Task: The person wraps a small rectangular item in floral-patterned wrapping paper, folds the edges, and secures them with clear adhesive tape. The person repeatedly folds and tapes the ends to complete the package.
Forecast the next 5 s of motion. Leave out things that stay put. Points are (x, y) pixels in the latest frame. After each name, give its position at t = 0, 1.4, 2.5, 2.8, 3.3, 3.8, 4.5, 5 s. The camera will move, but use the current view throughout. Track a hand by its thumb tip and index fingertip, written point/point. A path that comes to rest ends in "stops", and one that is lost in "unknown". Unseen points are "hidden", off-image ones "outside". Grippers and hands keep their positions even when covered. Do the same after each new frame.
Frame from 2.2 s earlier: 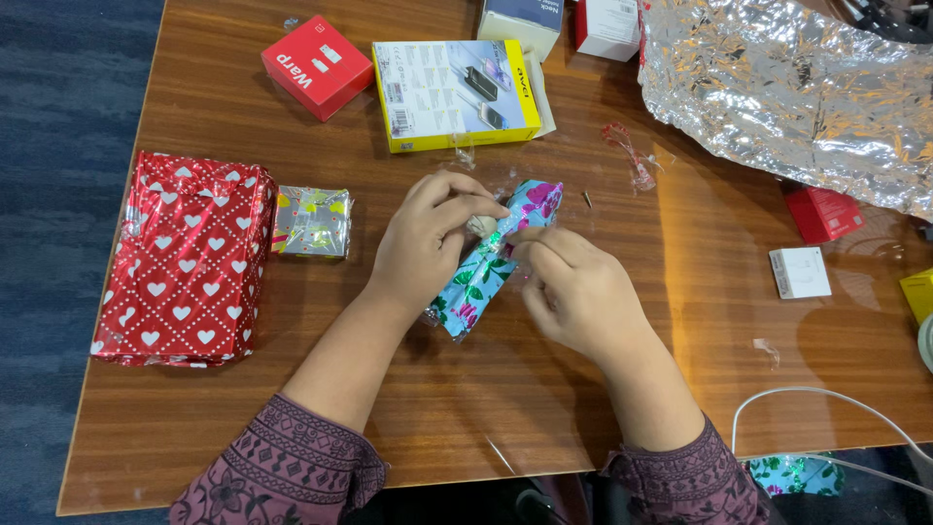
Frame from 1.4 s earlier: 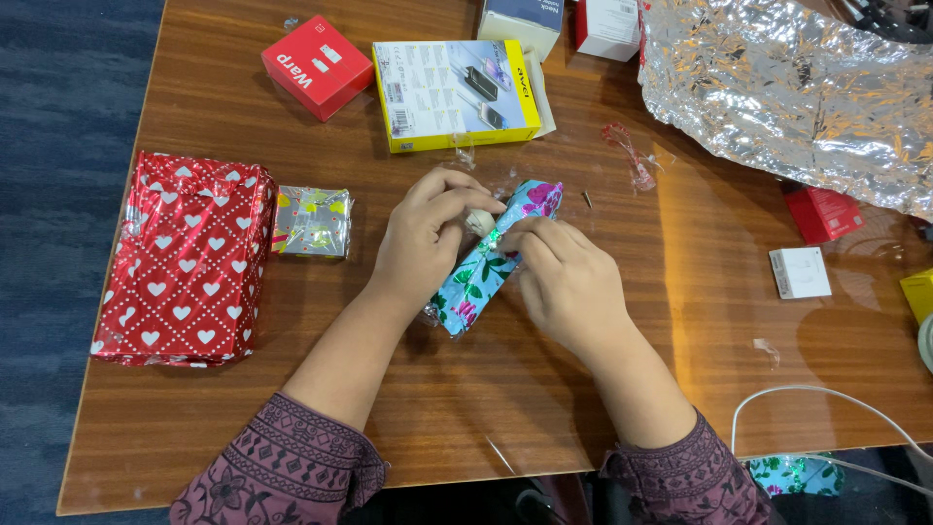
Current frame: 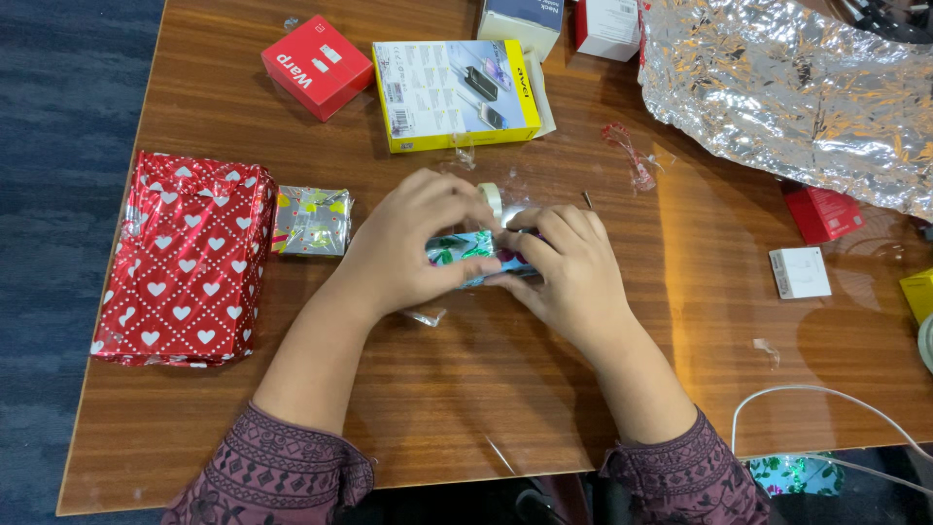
blue floral wrapped package: (488, 255) (498, 246) (512, 257) stops
small thin cutting blade: (588, 198) (586, 195) (519, 209) stops
left hand: (493, 271)/(484, 224) (480, 284)/(494, 225) (502, 225)/(503, 202) (499, 222)/(498, 201) stops
right hand: (492, 283)/(502, 240) (587, 201)/(584, 180) (520, 226)/(530, 220) (516, 227)/(524, 221) stops

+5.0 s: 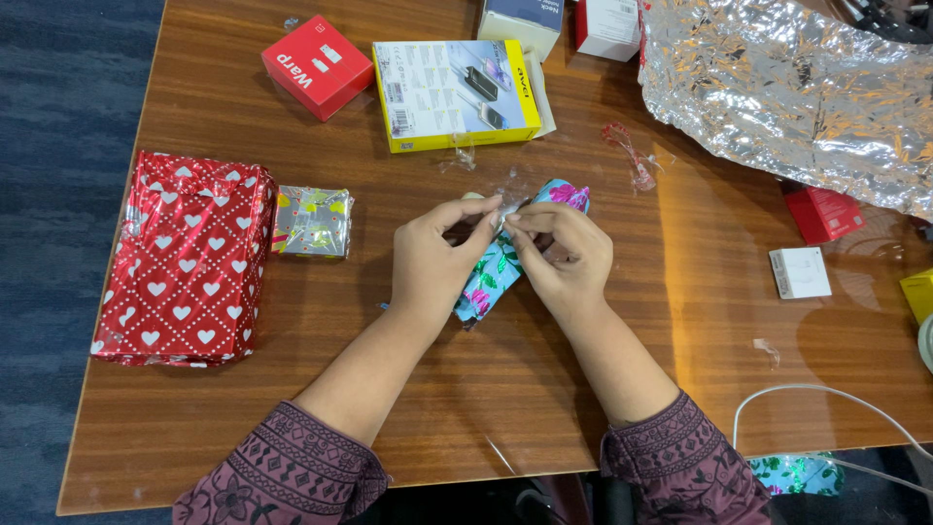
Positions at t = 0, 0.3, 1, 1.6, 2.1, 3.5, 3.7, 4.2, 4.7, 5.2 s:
small clear tape roll: (471, 203) (471, 203) (471, 203) (456, 198) (465, 205) (499, 211) stops
left hand: (495, 220)/(495, 199) (495, 219)/(494, 199) (495, 221)/(496, 202) (465, 202)/(458, 170) (467, 211)/(467, 179) (503, 245)/(523, 196) (503, 245)/(526, 199) (503, 248)/(525, 198) (500, 245)/(525, 200) (503, 249)/(534, 207)
right hand: (514, 230)/(519, 224) (514, 231)/(519, 225) (509, 230)/(522, 233) (561, 216)/(572, 213) (574, 199)/(573, 182) (521, 227)/(530, 222) (524, 224)/(534, 220) (514, 241)/(528, 219) (518, 231)/(524, 222) (519, 229)/(531, 227)

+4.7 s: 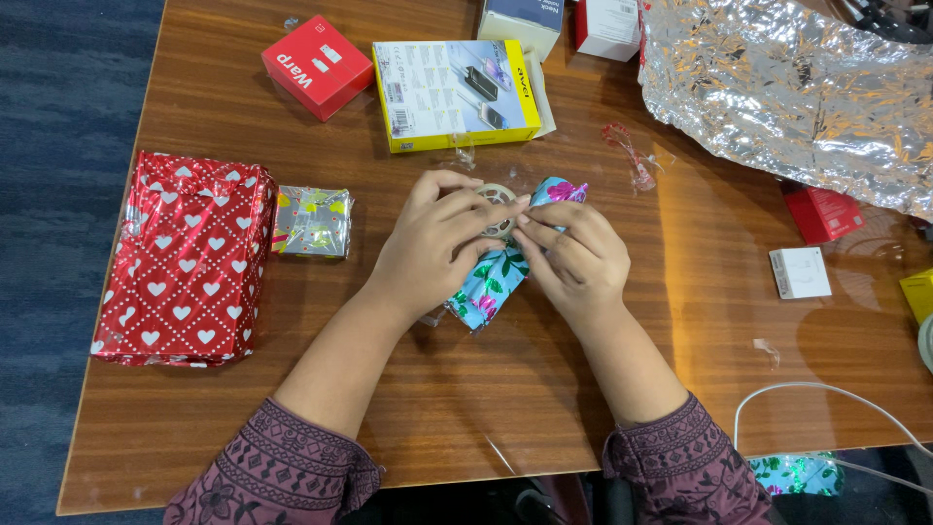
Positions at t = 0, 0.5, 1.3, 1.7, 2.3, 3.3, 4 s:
small clear tape roll: (494, 210) (497, 212) (495, 214) (495, 214) (498, 219) (481, 251) (468, 240)
left hand: (499, 244)/(524, 198) (503, 247)/(533, 205) (507, 250)/(527, 199) (511, 250)/(526, 195) (508, 248)/(526, 204) (493, 221)/(506, 234) (484, 208)/(500, 223)
right hand: (517, 230)/(523, 221) (518, 227)/(530, 226) (525, 227)/(531, 218) (521, 227)/(528, 216) (528, 225)/(537, 218) (507, 247)/(516, 241) (524, 241)/(543, 208)

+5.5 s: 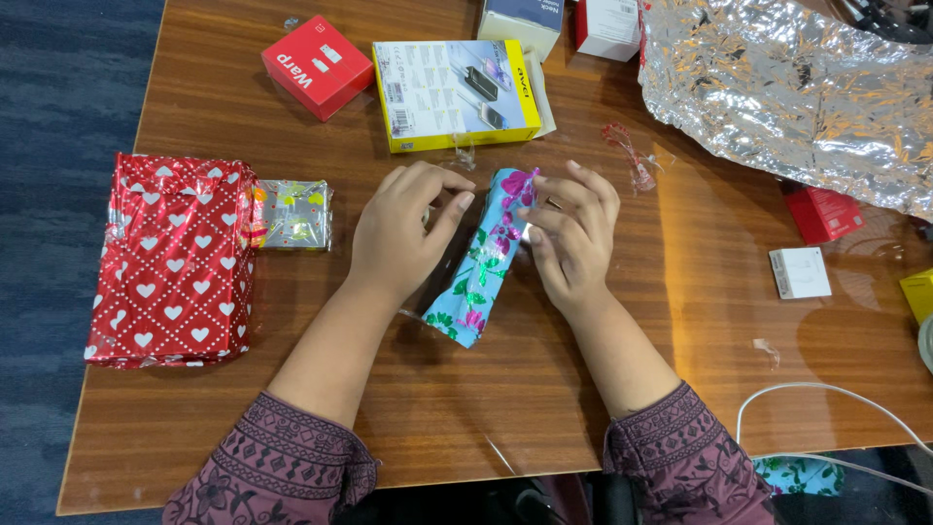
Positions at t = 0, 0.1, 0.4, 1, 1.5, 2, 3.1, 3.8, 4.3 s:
blue floral wrapped package: (485, 257) (489, 258) (483, 257) (481, 257) (478, 260) (477, 272) (523, 208) (518, 191) (518, 191)
left hand: (466, 198)/(464, 190) (462, 191)/(460, 186) (461, 191)/(458, 187) (464, 193)/(462, 190) (466, 196)/(462, 193) (468, 199)/(464, 193) (482, 249)/(495, 187) (472, 225)/(501, 196) (465, 222)/(488, 190)
right hand: (526, 225)/(523, 215) (527, 239)/(522, 229) (517, 264)/(500, 254) (484, 265)/(479, 242) (480, 259)/(472, 239) (462, 279)/(483, 230) (596, 252)/(631, 194) (541, 240)/(590, 190) (580, 240)/(578, 226)

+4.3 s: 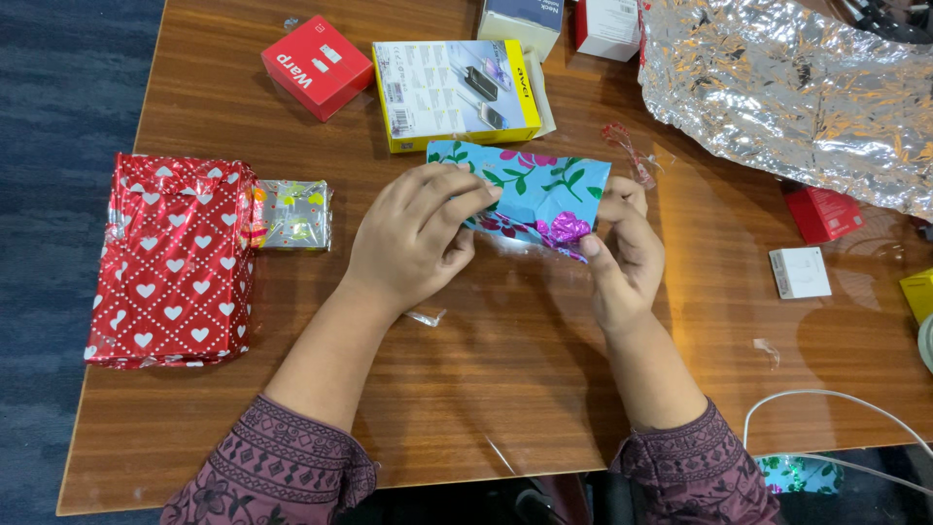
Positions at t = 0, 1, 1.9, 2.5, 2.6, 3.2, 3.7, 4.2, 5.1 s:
blue floral wrapped package: (519, 193) (524, 190) (496, 164) (493, 162) (496, 162) (498, 167) (525, 179) (527, 179) (520, 168)
left hand: (466, 223)/(489, 192) (473, 222)/(496, 194) (467, 201)/(479, 191) (474, 206)/(485, 191) (475, 207)/(487, 189) (483, 217)/(503, 197) (482, 234)/(456, 185) (502, 213)/(478, 174) (492, 195)/(474, 142)
right hand: (581, 242)/(579, 227) (576, 226)/(588, 232) (543, 227)/(578, 225) (551, 240)/(551, 237) (547, 239)/(549, 237) (531, 236)/(545, 230) (607, 211)/(670, 180) (529, 215)/(580, 184) (538, 193)/(564, 156)

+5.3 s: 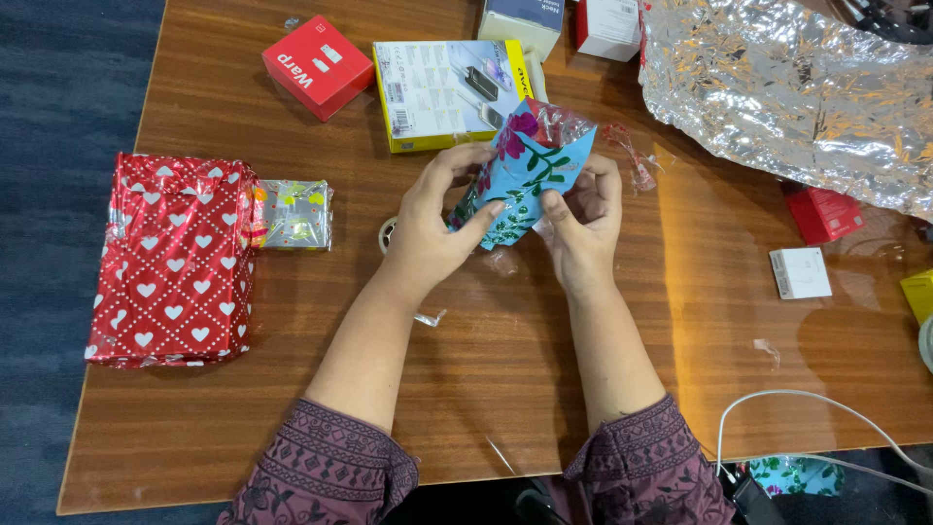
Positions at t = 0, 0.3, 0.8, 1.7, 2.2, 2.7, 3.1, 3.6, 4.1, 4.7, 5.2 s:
blue floral wrapped package: (522, 175) (530, 166) (513, 172) (540, 208) (517, 195) (518, 203) (536, 199) (513, 200) (510, 173) (513, 182) (513, 199)
left hand: (502, 205)/(488, 151) (495, 202)/(502, 170) (500, 211)/(509, 203) (534, 246)/(532, 207) (502, 207)/(476, 161) (513, 214)/(496, 174) (520, 234)/(525, 204) (521, 240)/(537, 211) (505, 197)/(478, 158) (510, 200)/(496, 156) (518, 203)/(505, 178)
right hand: (546, 190)/(569, 163) (563, 223)/(635, 174) (532, 210)/(559, 203) (578, 215)/(647, 198) (535, 211)/(563, 186) (562, 198)/(571, 188) (560, 215)/(592, 195) (546, 203)/(565, 202) (531, 205)/(560, 178) (542, 204)/(552, 178) (541, 208)/(542, 196)

